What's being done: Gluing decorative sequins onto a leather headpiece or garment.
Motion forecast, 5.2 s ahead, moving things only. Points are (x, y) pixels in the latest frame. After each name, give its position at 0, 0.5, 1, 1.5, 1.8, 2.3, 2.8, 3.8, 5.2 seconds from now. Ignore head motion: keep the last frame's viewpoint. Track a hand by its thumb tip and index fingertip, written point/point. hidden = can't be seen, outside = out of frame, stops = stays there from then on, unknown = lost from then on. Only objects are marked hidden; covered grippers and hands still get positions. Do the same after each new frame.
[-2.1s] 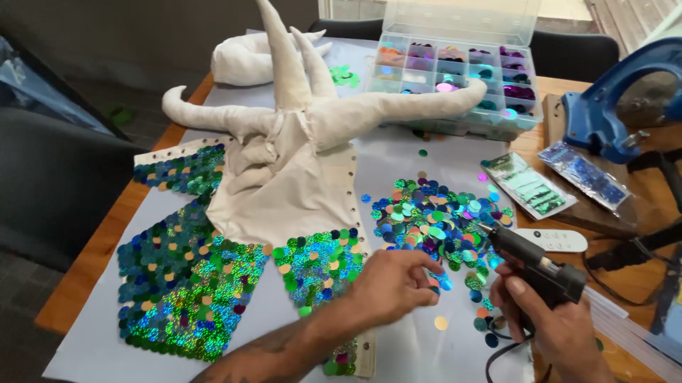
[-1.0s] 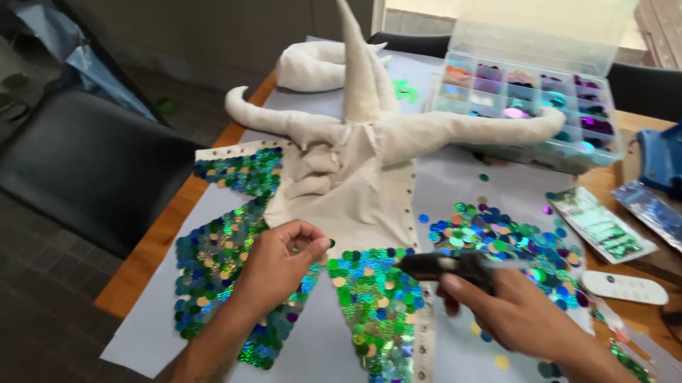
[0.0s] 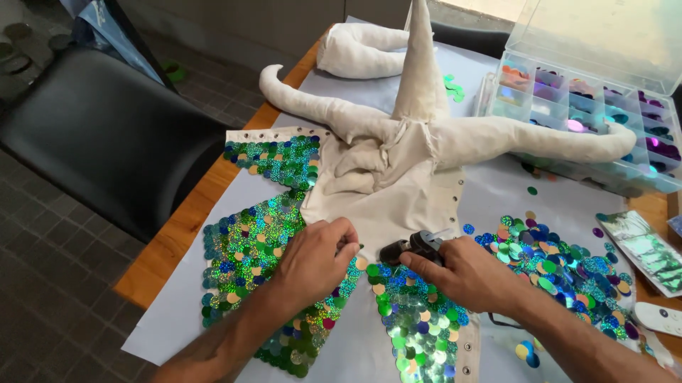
black hot glue gun: (418, 248) (416, 245) (419, 245) (417, 243) (422, 242) (444, 240) (476, 250) (577, 314) outside
dark green sequin: (360, 247) (362, 252) (368, 248) (369, 250) (370, 253) (376, 254) (379, 255) (379, 256) hidden
left hand: (354, 246)/(349, 243) (357, 251)/(353, 250) (362, 247)/(356, 247) (362, 247)/(358, 248) (364, 251)/(358, 249) (366, 249)/(361, 250) (369, 249)/(358, 249) (348, 280)/(372, 242) (502, 290)/(510, 286)
right hand: (405, 259)/(445, 282) (403, 257)/(442, 275) (409, 256)/(443, 286) (406, 257)/(453, 281) (407, 246)/(440, 286) (432, 245)/(454, 290) (463, 254)/(476, 300) (596, 322)/(551, 313) outside/(646, 360)

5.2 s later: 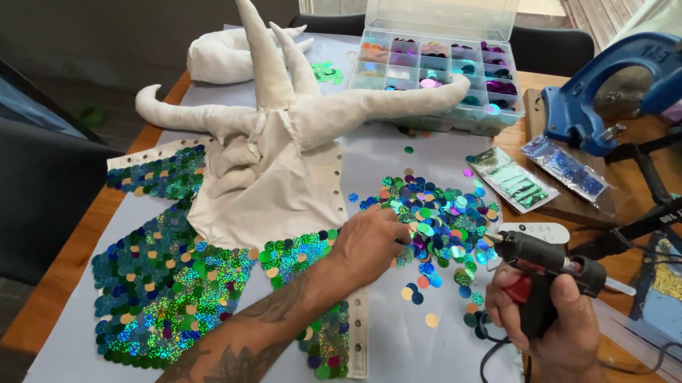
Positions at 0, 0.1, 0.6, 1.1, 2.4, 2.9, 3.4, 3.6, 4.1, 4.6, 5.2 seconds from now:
black hot glue gun: (546, 266) (543, 265) (544, 272) (537, 271) (312, 228) (299, 228) (288, 227) (284, 226) (289, 225) (288, 225) (294, 222)
teal green glitter sequin: hidden hidden hidden (420, 241) (250, 242) (231, 251) (238, 247) (241, 245) (254, 242) stops
left hand: (398, 250)/(404, 244) (404, 257)/(410, 246) (408, 261)/(414, 248) (413, 247)/(416, 240) (243, 243)/(243, 240) (225, 256)/(221, 256) (230, 249)/(227, 245) (235, 244)/(232, 241) (247, 241)/(246, 240) stops
right hand: (573, 281)/(506, 278) (568, 282)/(503, 278) (569, 294)/(502, 286) (558, 290)/(497, 283) (297, 241)/(342, 260) (281, 239)/(314, 263) (273, 242)/(313, 249) (272, 242)/(295, 242) (273, 239)/(312, 257) (277, 241)/(312, 249) (280, 237)/(315, 251)

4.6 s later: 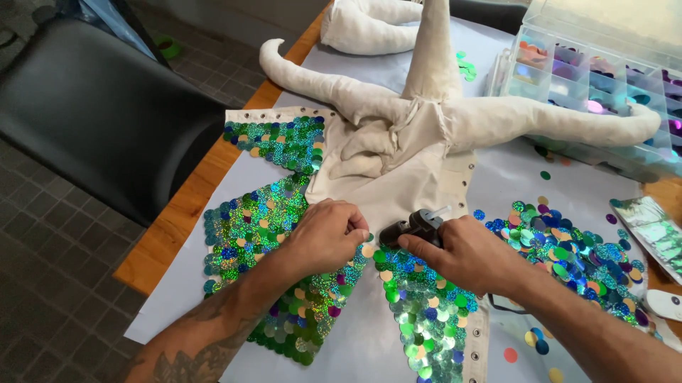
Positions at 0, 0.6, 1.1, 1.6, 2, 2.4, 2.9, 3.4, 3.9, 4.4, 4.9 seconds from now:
black hot glue gun: (416, 228) (423, 227) (418, 231) (462, 232) (483, 250) (533, 278) (621, 320) (613, 332) (612, 333) (602, 333) (600, 336)
left hand: (363, 234)/(358, 235) (364, 232)/(359, 230) (367, 237)/(362, 238) (369, 241)/(366, 242) (371, 239)/(365, 240) (373, 239)/(359, 231) (357, 258)/(373, 243) (350, 262)/(381, 242) (346, 254)/(379, 230) (346, 251)/(380, 225) (348, 258)/(378, 234)
right hand: (404, 243)/(435, 259) (409, 239)/(437, 261) (403, 248)/(436, 266) (446, 240)/(463, 282) (467, 257)/(464, 284) (528, 289)/(497, 285) (642, 340)/(596, 316) (629, 345)/(577, 338) (625, 348)/(577, 334) (616, 348)/(562, 336) (612, 355)/(560, 342)

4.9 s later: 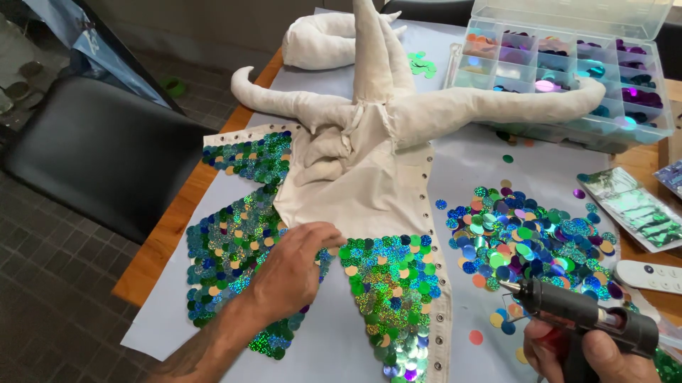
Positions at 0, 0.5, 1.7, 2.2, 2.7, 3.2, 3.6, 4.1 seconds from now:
black hot glue gun: (581, 315) (581, 316) (578, 310) (625, 308) outside outside outside outside
left hand: (311, 260)/(335, 234) (305, 264)/(329, 227) (307, 260)/(324, 207) (278, 233)/(256, 218) (361, 333)/(361, 332) (408, 278)/(426, 253) (408, 277)/(424, 255) (398, 212)/(388, 196)
right hand: (591, 332)/(545, 325) (590, 331)/(547, 325) (592, 324)/(553, 307) (629, 332)/(584, 297) outside/(653, 331) outside/(648, 338) outside/(646, 344) outside/(653, 334)

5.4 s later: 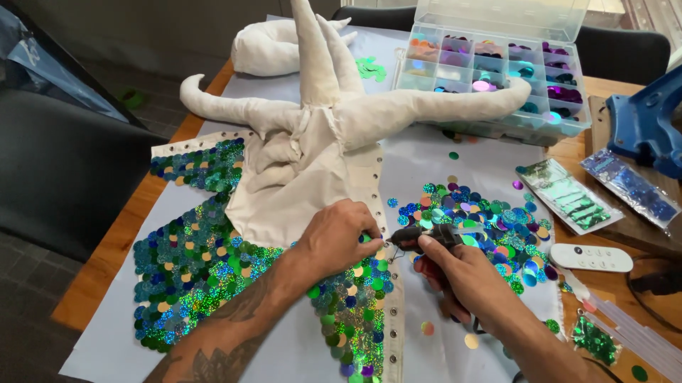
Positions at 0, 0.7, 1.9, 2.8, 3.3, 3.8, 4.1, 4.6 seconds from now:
black hot glue gun: (435, 238) (425, 232) (526, 262) (677, 322) (675, 308) (674, 307) (671, 303) (665, 305)
left hand: (378, 244)/(372, 238) (374, 244)/(372, 238) (357, 251)/(377, 245) (343, 277)/(374, 244) (347, 292)/(370, 241) (345, 289)/(377, 246) (367, 263)/(386, 239) (376, 263)/(382, 253)
right hand: (424, 237)/(418, 271) (415, 233)/(421, 272) (537, 260)/(494, 292) outside/(662, 313) (643, 318)/(641, 338) (627, 319)/(630, 335) (639, 315)/(635, 331) unknown

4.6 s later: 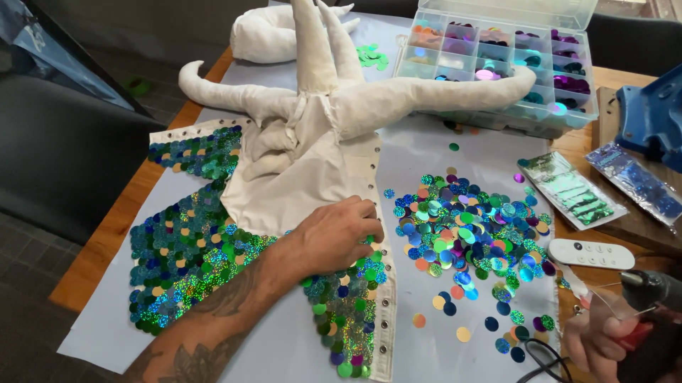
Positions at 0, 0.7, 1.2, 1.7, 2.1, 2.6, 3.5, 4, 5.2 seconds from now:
black hot glue gun: (661, 303) (653, 305) (639, 304) (481, 253) (430, 225) (416, 228) (400, 225) (465, 238) (475, 319)
left hand: (369, 255)/(375, 244) (369, 255)/(377, 248) (371, 252)/(375, 245) (370, 252)/(376, 246) (371, 254)/(378, 250) (366, 258)/(375, 248) (360, 264)/(369, 249) (355, 253)/(369, 247) (426, 350)/(424, 341)

